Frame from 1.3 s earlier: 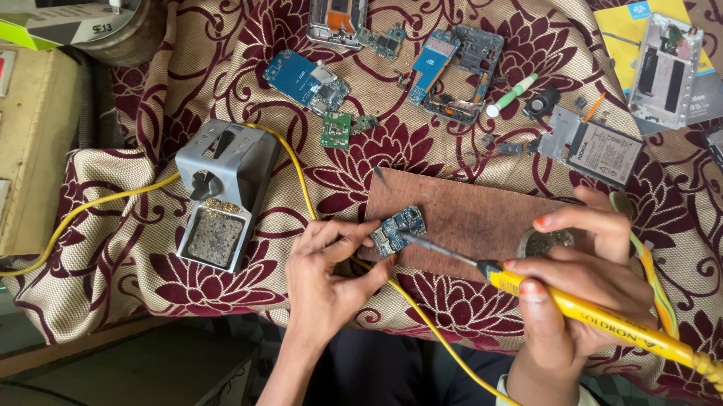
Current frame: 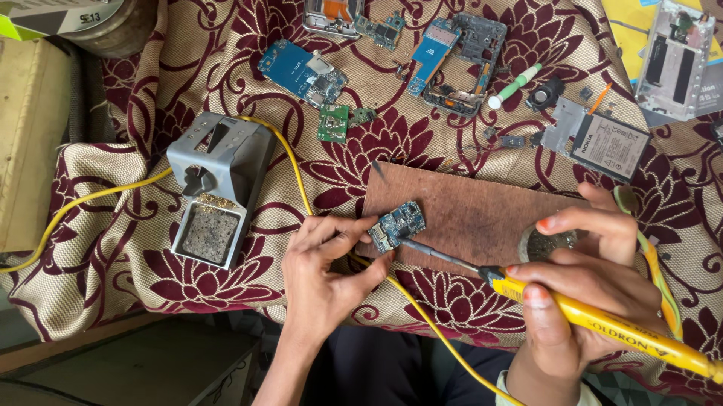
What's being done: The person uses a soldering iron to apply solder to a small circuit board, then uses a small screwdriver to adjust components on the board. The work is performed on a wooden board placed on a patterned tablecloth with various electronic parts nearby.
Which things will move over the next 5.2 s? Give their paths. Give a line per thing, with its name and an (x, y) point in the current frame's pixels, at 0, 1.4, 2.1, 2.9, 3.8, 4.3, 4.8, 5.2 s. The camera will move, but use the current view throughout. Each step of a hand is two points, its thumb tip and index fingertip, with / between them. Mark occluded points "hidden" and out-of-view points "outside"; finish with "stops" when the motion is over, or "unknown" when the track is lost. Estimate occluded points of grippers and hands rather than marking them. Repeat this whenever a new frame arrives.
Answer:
yellow soldering iron: (565, 308) (568, 308) (558, 299) (647, 340) outside (721, 398) outside (668, 368)
small blue circuit board: (396, 226) (396, 225) (395, 226) (398, 236) (373, 217) (419, 308) outside outside
left hand: (384, 259)/(376, 227) (385, 259)/(376, 225) (386, 260)/(376, 227) (385, 268)/(374, 231) (361, 252)/(351, 216) (398, 340)/(391, 294) outside outside
right hand: (531, 287)/(521, 260) (537, 287)/(524, 259) (532, 282)/(516, 254) (655, 364)/(653, 310) outside outside outside (697, 399)/(675, 337)

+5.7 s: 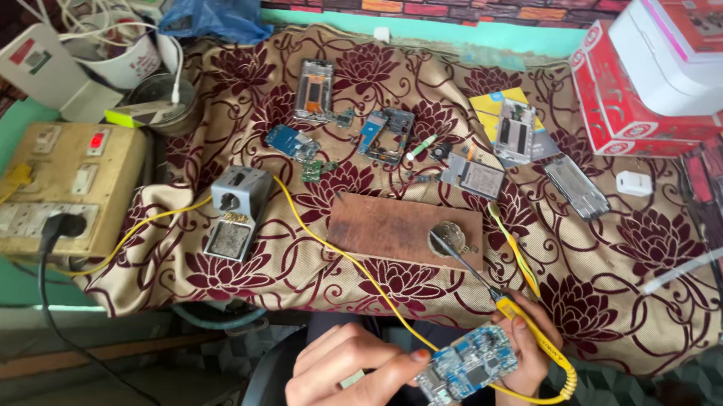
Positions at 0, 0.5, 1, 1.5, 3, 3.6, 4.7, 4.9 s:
yellow soldering iron: (514, 314) (500, 309) (494, 306) (504, 305) (428, 267) (410, 261) (404, 269) (404, 270)
small blue circuit board: (467, 365) (428, 351) (412, 331) (376, 257) (347, 232) stops
left hand: (408, 379)/(419, 354) (380, 365)/(383, 338) (388, 360)/(365, 332) (366, 288)/(353, 259) (341, 251)/(333, 234) (342, 252)/(329, 252) (339, 253)/(325, 256) (340, 253)/(324, 257)
right hand: (526, 318)/(517, 294) (511, 314)/(503, 290) (508, 313)/(495, 290) (524, 318)/(510, 292) (429, 264)/(429, 257) (407, 260)/(408, 251) (401, 263)/(403, 253) (400, 264)/(403, 252)

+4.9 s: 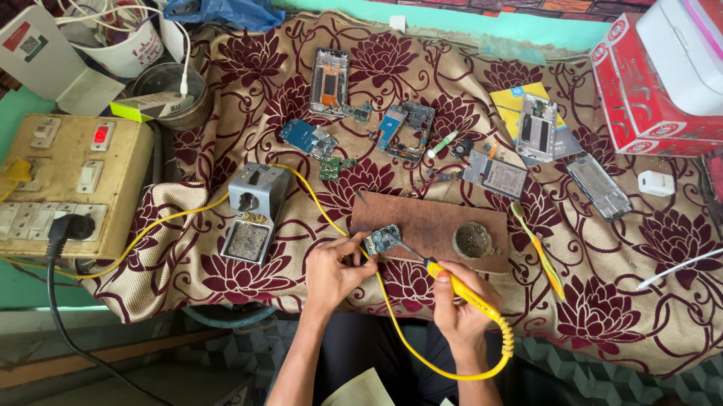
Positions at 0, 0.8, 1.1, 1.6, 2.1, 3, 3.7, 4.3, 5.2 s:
yellow soldering iron: (446, 279) (443, 284) (437, 286) (455, 296) (447, 296) (443, 292) (454, 296) (447, 298) (447, 299)
left hand: (372, 258)/(355, 263) (372, 257)/(358, 259) (371, 258)/(356, 261) (371, 257)/(358, 256) (372, 258)/(358, 263) (374, 260)/(360, 261) (373, 264)/(367, 235) stops
right hand: (442, 272)/(445, 260) (440, 277)/(441, 264) (434, 281)/(437, 266) (455, 291)/(455, 278) (444, 290)/(446, 279) (442, 289)/(444, 275) (454, 290)/(452, 277) (446, 294)/(446, 280) (446, 294)/(446, 280)

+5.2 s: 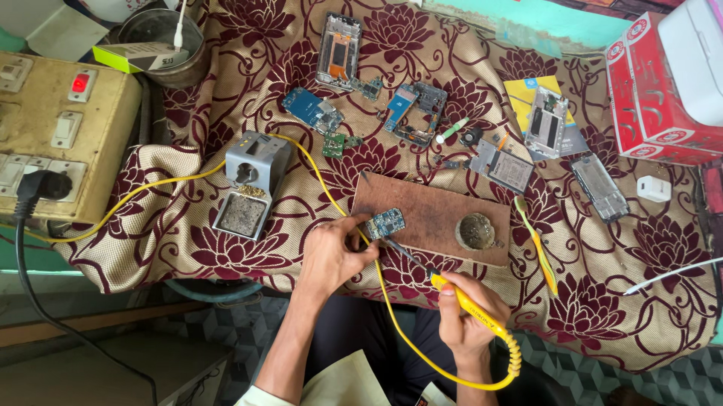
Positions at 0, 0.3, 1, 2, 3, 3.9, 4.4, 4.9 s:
yellow soldering iron: (450, 289) (449, 284) (447, 279) (448, 266) (439, 259) (439, 261) (436, 256) (448, 261)
right hand: (450, 284)/(451, 270) (448, 279)/(448, 263) (446, 275)/(446, 261) (446, 261)/(446, 253) (438, 253)/(437, 244) (438, 254)/(436, 243) (436, 252)/(435, 242) (448, 260)/(446, 246)

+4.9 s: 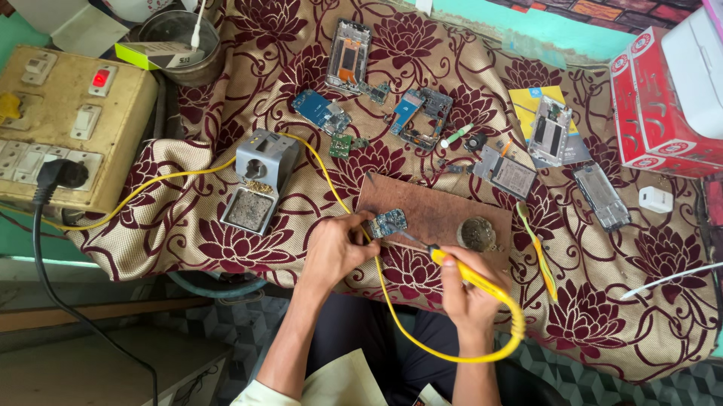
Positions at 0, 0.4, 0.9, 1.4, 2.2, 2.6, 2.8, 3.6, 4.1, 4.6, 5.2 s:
yellow soldering iron: (450, 262) (533, 284) (517, 295) (496, 302) (449, 272) stops
right hand: (450, 260)/(449, 247) (527, 290)/(539, 272) (516, 293)/(524, 282) (499, 298)/(502, 283) (446, 270)/(448, 257) stops

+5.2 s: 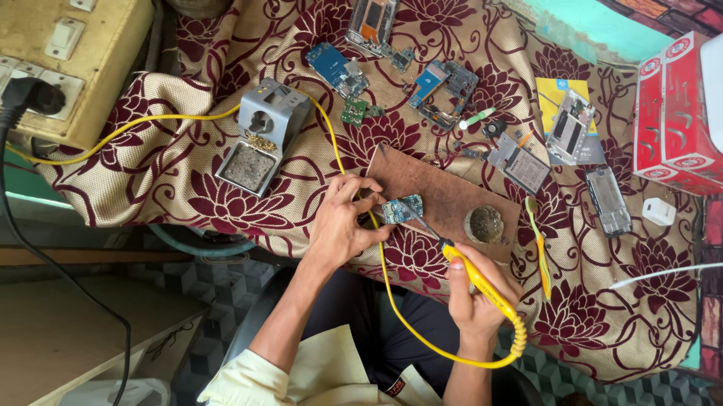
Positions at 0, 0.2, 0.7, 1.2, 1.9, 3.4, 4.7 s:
yellow soldering iron: (460, 261) (463, 266) (459, 268) (460, 261) (457, 261) (458, 240) (568, 295)
left hand: (387, 231)/(380, 206) (386, 232)/(379, 207) (386, 230)/(378, 209) (385, 230)/(380, 208) (386, 231)/(378, 207) (389, 228)/(380, 200) (380, 205)/(371, 190)
right hand: (461, 259)/(463, 245) (464, 261)/(465, 247) (459, 264)/(460, 250) (461, 260)/(462, 246) (459, 257)/(460, 243) (459, 237)/(457, 223) (573, 294)/(575, 281)

